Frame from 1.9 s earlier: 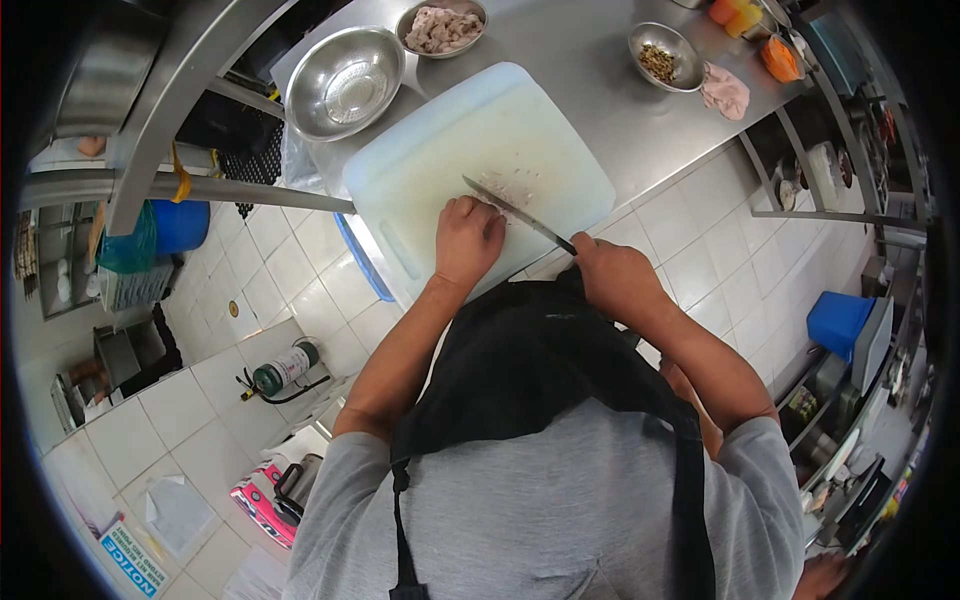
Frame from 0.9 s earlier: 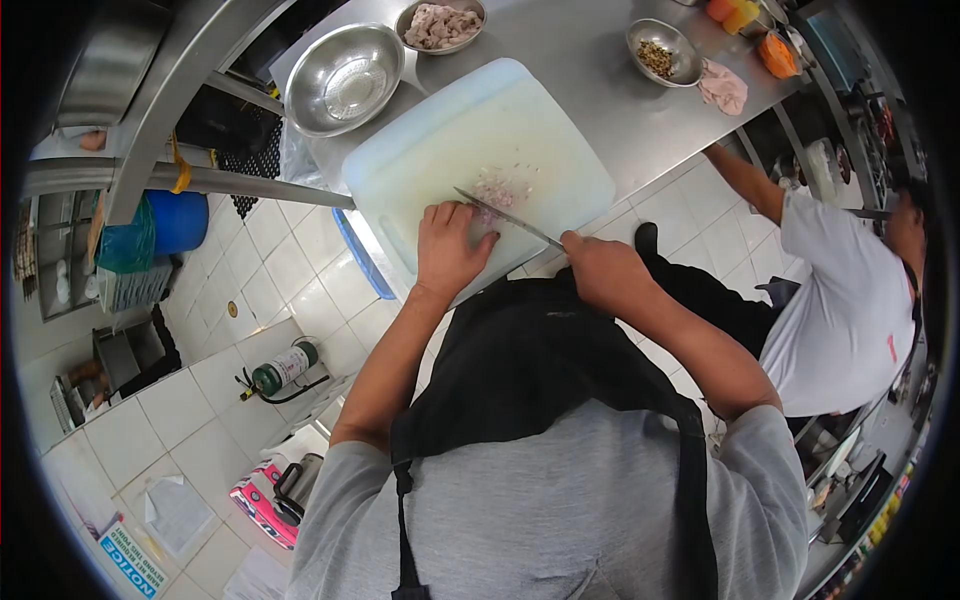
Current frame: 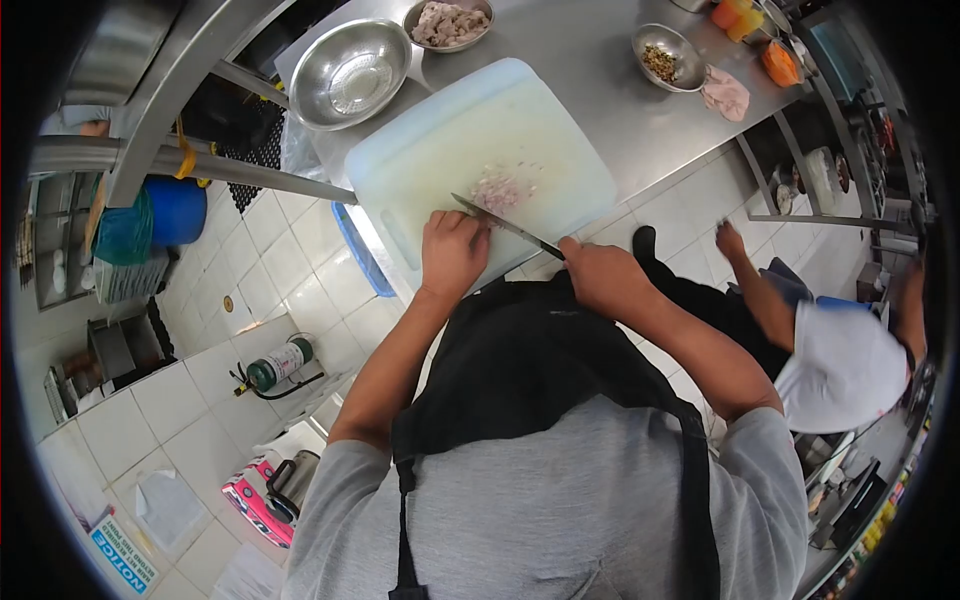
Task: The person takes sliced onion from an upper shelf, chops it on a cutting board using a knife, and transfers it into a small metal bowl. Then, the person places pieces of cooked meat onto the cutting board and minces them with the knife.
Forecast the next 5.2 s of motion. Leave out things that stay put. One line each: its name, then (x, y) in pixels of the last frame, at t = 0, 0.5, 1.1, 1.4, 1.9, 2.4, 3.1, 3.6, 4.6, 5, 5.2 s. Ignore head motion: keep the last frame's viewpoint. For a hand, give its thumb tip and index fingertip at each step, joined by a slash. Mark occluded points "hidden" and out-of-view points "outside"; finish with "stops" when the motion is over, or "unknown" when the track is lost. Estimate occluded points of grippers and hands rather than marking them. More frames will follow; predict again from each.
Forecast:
steel cleaver knife: (507, 225) (537, 180) (533, 185) (529, 186) (524, 192) (516, 196) (508, 199) (505, 207) (557, 211) (575, 192) (588, 182)
left hand: (484, 232)/(482, 229) (490, 185)/(492, 156) (497, 187)/(496, 174) (491, 185)/(492, 177) (488, 194)/(490, 185) (486, 207)/(476, 183) (481, 208)/(475, 196) (487, 218)/(483, 212) (522, 257)/(530, 186) (510, 237)/(474, 176) (525, 209)/(474, 158)
right hand: (581, 269)/(576, 255) (590, 227)/(596, 222) (587, 235)/(594, 229) (592, 241)/(592, 231) (592, 249)/(586, 234) (588, 249)/(582, 234) (585, 250)/(578, 236) (581, 255)/(574, 240) (603, 236)/(595, 223) (633, 229)/(636, 223) (614, 229)/(612, 237)

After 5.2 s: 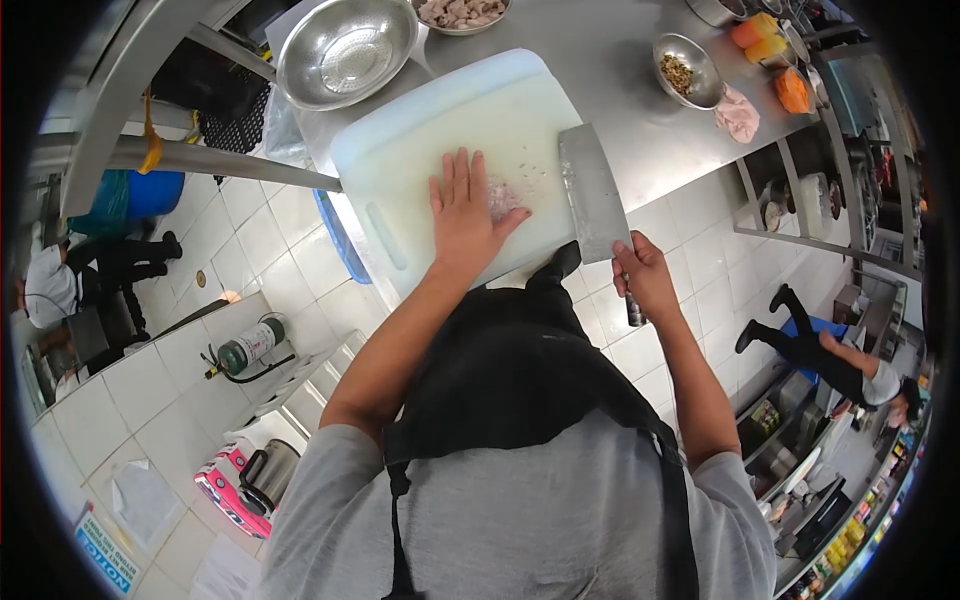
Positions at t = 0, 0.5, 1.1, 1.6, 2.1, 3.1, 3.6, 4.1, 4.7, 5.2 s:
steel cleaver knife: (593, 192) (511, 220) (613, 194) (738, 149) (704, 160) (481, 230) (542, 197) (731, 166) (763, 235) (754, 220)
chopped red onion: (501, 198) hidden hidden (683, 65) (674, 61) stops
pink cloth: (735, 114) (735, 114) (735, 114) (735, 114) (735, 114) (735, 114) (735, 114) (735, 114) (739, 109) (617, 94)
left hand: (523, 214)/(474, 155) (527, 200)/(467, 154) (648, 133)/(638, 81) (699, 44)/(688, 47) (699, 43)/(689, 41) (485, 240)/(427, 197) (444, 218)/(409, 167) (704, 97)/(689, 66) (743, 134)/(756, 125) (609, 103)/(626, 89)
right hand: (614, 245)/(611, 252) (532, 276)/(538, 279) (627, 218)/(632, 232) (760, 193)/(756, 204) (726, 213)/(723, 221) (516, 278)/(515, 270) (577, 251)/(571, 249) (752, 216)/(745, 213) (761, 272)/(758, 270) (753, 261)/(753, 257)

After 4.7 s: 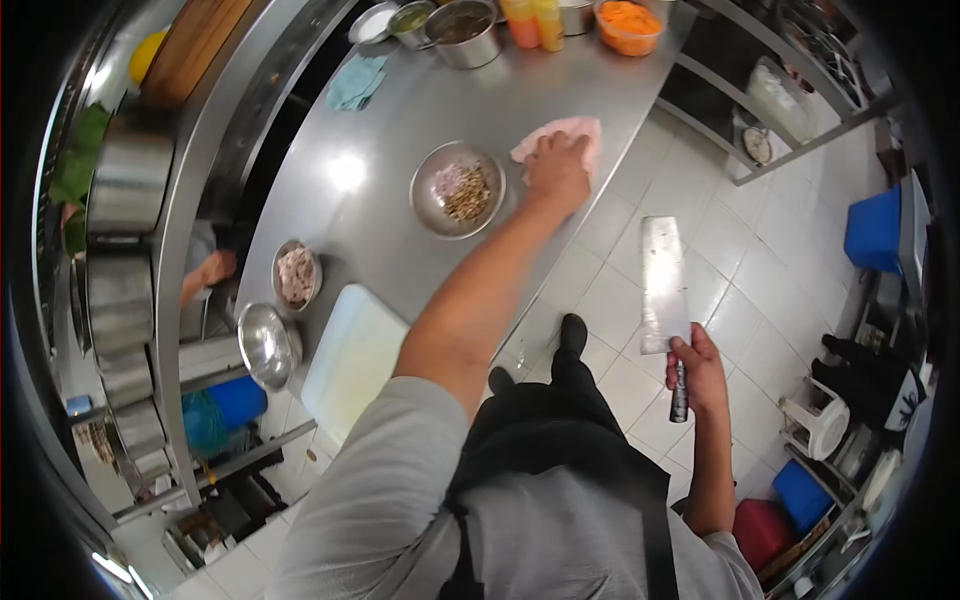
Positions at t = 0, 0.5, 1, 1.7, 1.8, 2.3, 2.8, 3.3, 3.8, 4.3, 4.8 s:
steel cleaver knife: (663, 285) (625, 290) (438, 338) (327, 478) (334, 468) (346, 442) (348, 372) stops
pink cloth: (561, 142) (421, 269) (462, 422) (303, 477) (305, 483) (344, 473) (391, 482) (386, 455) (545, 236) (551, 141) (551, 141)
small metal bowl of chopped seasonings: (458, 190) (458, 190) (458, 190) (458, 190) (458, 190) (458, 190) (458, 190) (458, 190) (458, 190) (458, 190) (481, 82)
left hand: (580, 171)/(591, 142) (409, 296)/(415, 270) (445, 448)/(452, 424) (306, 492)/(294, 487) (306, 494)/(296, 488) (336, 480)/(334, 475) (385, 495)/(381, 481) (335, 476)/(320, 458) (369, 471)/(360, 456) (415, 431)/(399, 415) (419, 407)/(408, 392)
right hand: (674, 338)/(673, 334) (643, 343)/(644, 336) (469, 403)/(466, 385) (346, 512)/(335, 498) (343, 482)/(326, 482) (346, 460)/(338, 455) (394, 431)/(379, 412) (383, 461)/(377, 449) (505, 263)/(521, 239) (477, 214)/(492, 225) (488, 145)/(496, 158)

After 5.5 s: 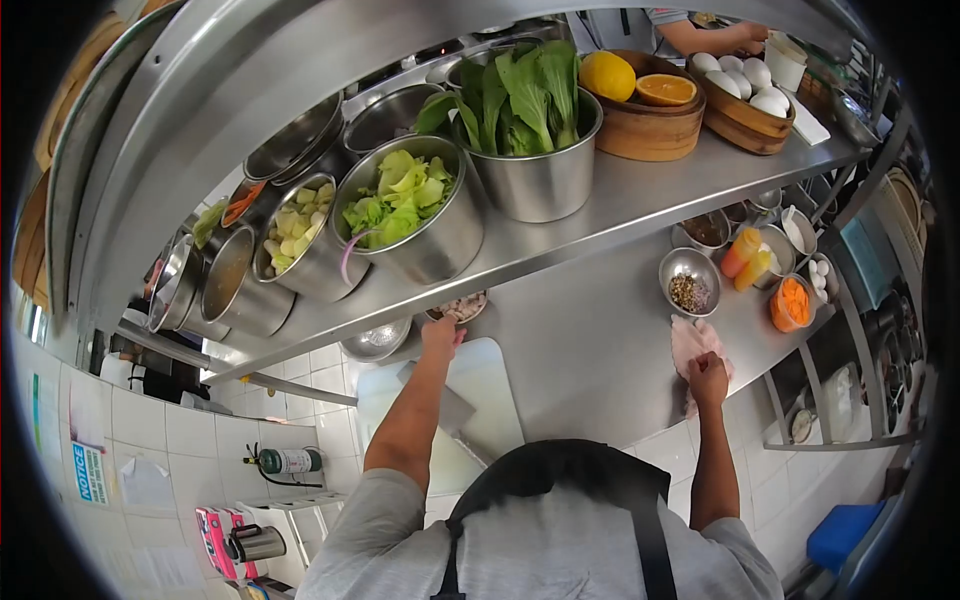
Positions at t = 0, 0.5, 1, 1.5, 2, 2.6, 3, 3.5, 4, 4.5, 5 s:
steel cleaver knife: (451, 408) (451, 408) (451, 408) (451, 408) (451, 408) (451, 408) (451, 408) (451, 408) (451, 408) (451, 408) (436, 389)
metal bowl of cooked meat: (456, 304) (585, 370) (590, 391) (592, 394) (582, 394) (513, 406) (388, 435) (251, 435) (239, 423) (314, 472) (368, 436)
left hand: (451, 314)/(448, 316) (551, 382)/(546, 380) (560, 422)/(560, 413) (556, 425)/(552, 417) (554, 430)/(549, 423) (499, 433)/(495, 425) (403, 463)/(401, 466) (263, 462)/(263, 469) (245, 438)/(247, 440) (322, 497)/(321, 492) (362, 462)/(361, 457)
right hand: (693, 362)/(700, 364) (688, 367)/(698, 360) (560, 418)/(581, 380) (559, 424)/(582, 383) (554, 426)/(573, 385) (542, 410)/(546, 371) (390, 449)/(374, 412) (256, 418)/(258, 402) (249, 399)/(243, 404) (302, 479)/(282, 451) (473, 438)/(467, 414)

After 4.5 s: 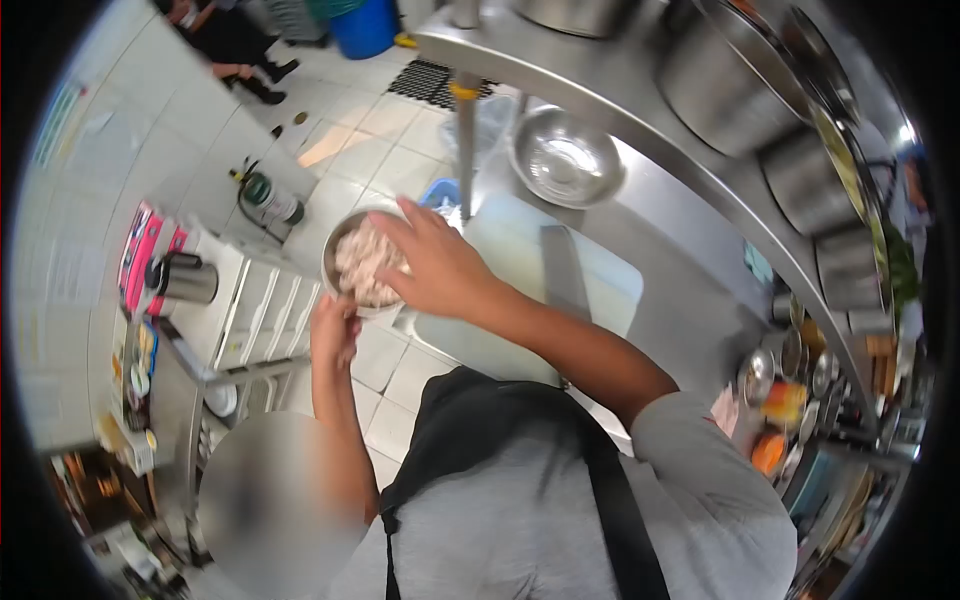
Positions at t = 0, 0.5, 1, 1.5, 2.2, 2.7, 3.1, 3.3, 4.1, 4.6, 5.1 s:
steel cleaver knife: (564, 273) (576, 279) (600, 330) (601, 329) (602, 330) (606, 331) (609, 320) (607, 328) (603, 330) (587, 324) (593, 330)
metal bowl of cooked meat: (370, 259) (477, 266) (500, 257) stops
handful of cooked meat pieces: hidden hidden hidden hidden (493, 237) (566, 348) (559, 350) (573, 353) (586, 350) stops
left hand: (352, 295)/(353, 287) (444, 290)/(441, 280) (484, 281)/(515, 226) (480, 272)/(518, 238) (485, 251)/(504, 231) (555, 359)/(571, 345) (549, 368)/(556, 318) (567, 365)/(567, 318) (581, 358)/(580, 332) (576, 352)/(575, 333) (578, 355)/(581, 341)
right hand: (384, 274)/(381, 217) (576, 351)/(587, 325) (609, 401)/(621, 371) (605, 401)/(618, 371) (604, 403)/(619, 372) (608, 398)/(620, 370) (620, 372)/(624, 357) (619, 378)/(623, 362) (626, 377)/(627, 363) (618, 369)/(616, 359) (626, 374)/(625, 362)

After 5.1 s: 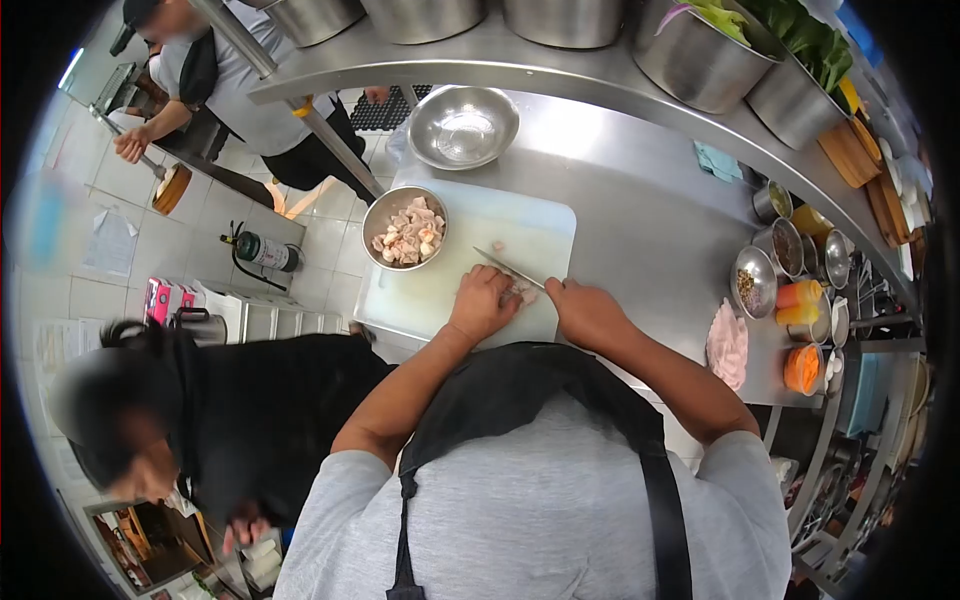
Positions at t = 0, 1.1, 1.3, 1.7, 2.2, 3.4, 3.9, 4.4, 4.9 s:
steel cleaver knife: (510, 268) (507, 270) (500, 263) (496, 262) (496, 265) (494, 269) stops
right hand: (564, 305)/(559, 293) (559, 304)/(554, 294) (553, 295)/(546, 284) (547, 295)/(541, 284) (550, 294)/(543, 282) (548, 302)/(540, 288) stops

